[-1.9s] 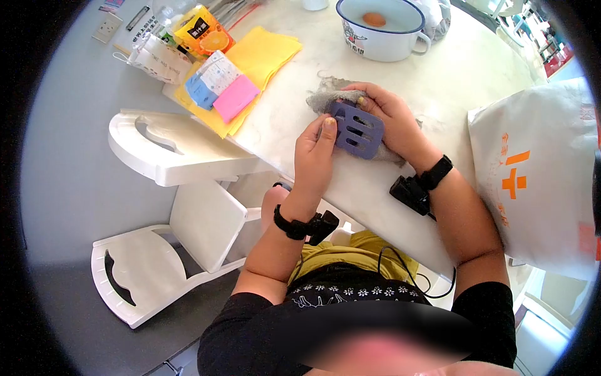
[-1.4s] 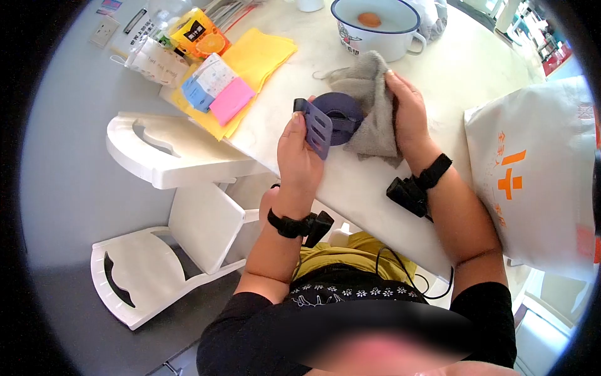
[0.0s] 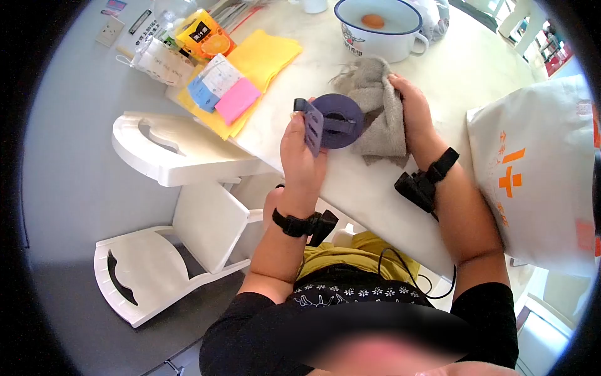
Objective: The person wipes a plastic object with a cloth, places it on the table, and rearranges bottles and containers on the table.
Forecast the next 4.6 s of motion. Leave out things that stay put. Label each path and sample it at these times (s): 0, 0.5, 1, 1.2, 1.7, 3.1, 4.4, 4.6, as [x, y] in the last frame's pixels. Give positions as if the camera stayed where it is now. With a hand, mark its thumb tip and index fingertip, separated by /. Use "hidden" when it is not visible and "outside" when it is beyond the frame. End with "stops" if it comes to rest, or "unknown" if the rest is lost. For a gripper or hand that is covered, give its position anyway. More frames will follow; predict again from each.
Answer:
purple plastic phone stand: [329, 122] [344, 137] [330, 133] [341, 135] [324, 119] [339, 133] [326, 118] [343, 134]
gray cloth: [377, 109] [372, 138] [366, 131] [370, 139] [376, 112] [368, 138] [371, 98] [372, 139]
left hand: [288, 116]/[311, 98] [314, 119]/[333, 117] [298, 116]/[318, 103] [311, 119]/[331, 111] [287, 119]/[305, 100] [310, 118]/[330, 111] [292, 114]/[310, 98] [311, 118]/[326, 104]
right hand: [390, 78]/[375, 77] [347, 114]/[347, 104] [353, 112]/[338, 99] [355, 107]/[351, 104] [392, 69]/[375, 76] [363, 110]/[343, 95] [377, 84]/[369, 69] [348, 109]/[344, 94]

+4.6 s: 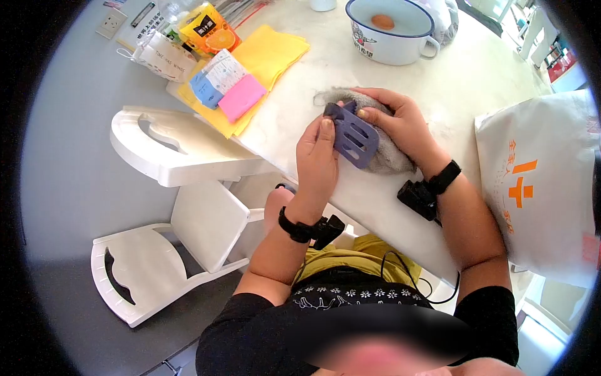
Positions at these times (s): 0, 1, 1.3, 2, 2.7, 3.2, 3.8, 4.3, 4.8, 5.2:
purple plastic phone stand: [353, 136] [355, 136] [344, 128] [336, 115] [349, 130] [338, 116] [316, 120] [357, 134] [372, 105] [348, 123]
gray cloth: [383, 143] [386, 143] [378, 134] [382, 124] [378, 134] [390, 110] [386, 108] [389, 100] [390, 134] [381, 138]
left hand: [321, 119]/[336, 105] [325, 118]/[340, 107] [314, 118]/[331, 104] [299, 118]/[313, 98] [322, 116]/[341, 106] [299, 116]/[317, 98] [300, 115]/[309, 97] [333, 124]/[361, 115] [326, 114]/[356, 101] [379, 155]/[305, 101]
right hand: [360, 111]/[355, 95] [362, 114]/[357, 101] [368, 100]/[360, 94] [386, 84]/[369, 80] [364, 108]/[360, 100] [414, 75]/[391, 66] [413, 75]/[379, 70] [398, 79]/[377, 70] [386, 84]/[382, 85] [373, 93]/[386, 106]

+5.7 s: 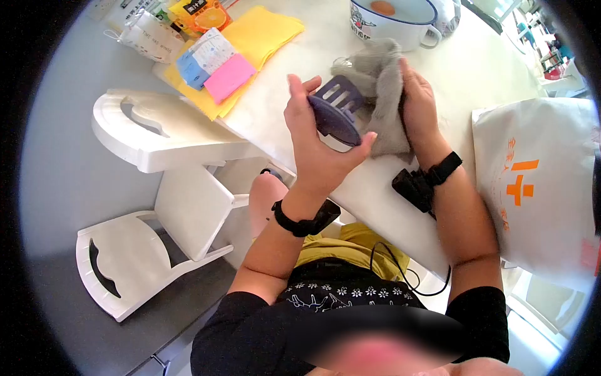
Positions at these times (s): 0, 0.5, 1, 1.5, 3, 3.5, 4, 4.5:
purple plastic phone stand: [336, 111] [342, 120] [342, 128] [342, 134] [337, 131] [337, 128] [337, 134] [331, 123]
gray cloth: [381, 94] [366, 109] [369, 125] [369, 134] [369, 132] [372, 137] [368, 133] [370, 120]
left hand: [368, 137]/[289, 78] [368, 145]/[305, 75] [361, 156]/[324, 78] [357, 160]/[334, 94] [362, 160]/[325, 92] [360, 159]/[321, 90] [359, 160]/[324, 94] [356, 159]/[309, 94]
right hand: [404, 61]/[379, 64] [366, 88]/[356, 82] [358, 97]/[354, 84] [361, 104]/[350, 97] [353, 111]/[345, 100] [361, 109]/[346, 94] [350, 114]/[341, 95] [363, 92]/[348, 80]

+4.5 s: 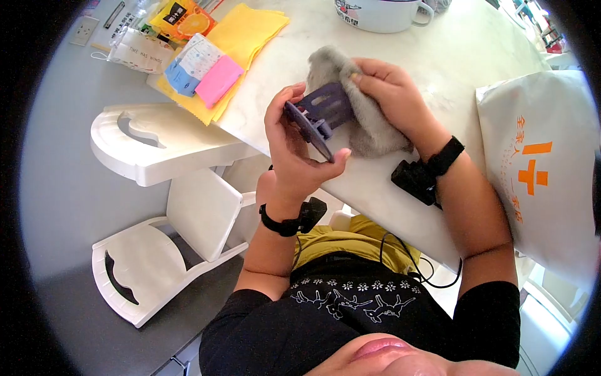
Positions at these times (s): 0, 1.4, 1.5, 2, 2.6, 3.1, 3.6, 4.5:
purple plastic phone stand: [318, 118] [323, 123] [329, 127] [330, 133] [326, 126] [342, 143] [330, 129] [321, 123]
gray cloth: [362, 108] [365, 116] [365, 116] [363, 119] [366, 112] [369, 128] [367, 117] [365, 115]
left hand: [350, 152]/[290, 90] [349, 154]/[300, 89] [352, 155]/[307, 92] [353, 156]/[321, 97] [343, 154]/[306, 96] [355, 160]/[339, 106] [349, 156]/[313, 96] [350, 153]/[300, 91]
right hand: [350, 80]/[335, 69] [343, 89]/[338, 95] [343, 90]/[340, 97] [340, 100]/[338, 99] [348, 88]/[341, 91] [345, 105]/[338, 102] [348, 95]/[342, 96] [348, 95]/[345, 100]

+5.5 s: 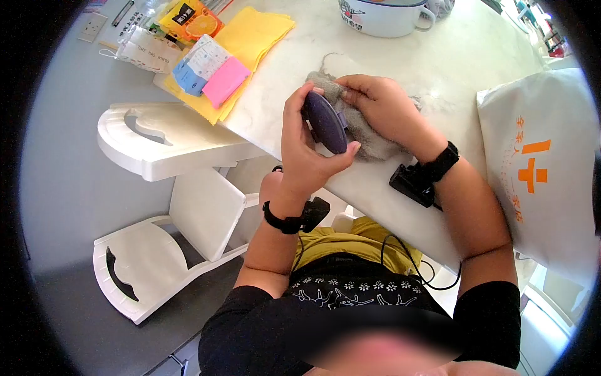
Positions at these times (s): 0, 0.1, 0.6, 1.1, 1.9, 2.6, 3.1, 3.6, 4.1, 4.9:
purple plastic phone stand: [326, 121] [327, 121] [303, 110] [319, 112] [306, 95] [319, 95] [329, 99] [326, 100] [305, 93] [339, 105]
gray cloth: [360, 124] [361, 124] [360, 117] [359, 125] [364, 94] [369, 93] [365, 111] [361, 108] [372, 87] [364, 97]
left hand: [353, 146]/[308, 82] [353, 146]/[307, 82] [337, 133]/[265, 87] [358, 138]/[300, 87] [354, 118]/[283, 96] [365, 116]/[292, 87] [368, 122]/[304, 89] [369, 123]/[303, 87] [356, 117]/[276, 83] [373, 132]/[317, 81]
right hand: [344, 94]/[335, 83] [345, 91]/[338, 83] [339, 96]/[333, 81] [342, 113]/[344, 91] [370, 61]/[363, 48] [366, 67]/[366, 50] [353, 96]/[352, 67] [354, 90]/[347, 70] [393, 49]/[377, 52] [357, 85]/[348, 61]

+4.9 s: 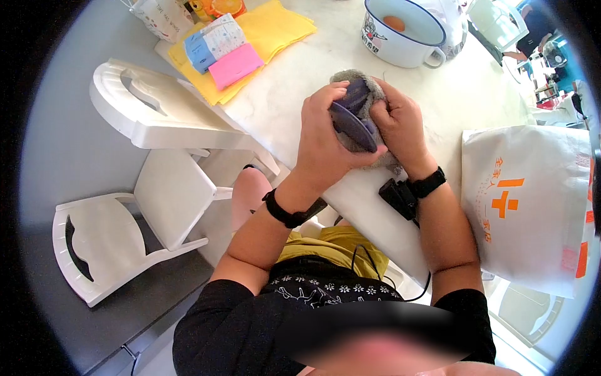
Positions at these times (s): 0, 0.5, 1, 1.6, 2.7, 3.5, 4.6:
purple plastic phone stand: [352, 117] [349, 115] [341, 110] [350, 114] [349, 114] hidden [351, 114]
left hand: [374, 147]/[343, 90] [375, 147]/[335, 88] [372, 143]/[324, 84] [374, 144]/[338, 85] [374, 143]/[338, 95] unknown
right hand: [370, 103]/[366, 79] [384, 98]/[371, 79] [387, 94]/[372, 90] [370, 98]/[363, 89] [369, 104]/[356, 91] [366, 100]/[354, 96] [368, 102]/[354, 91]

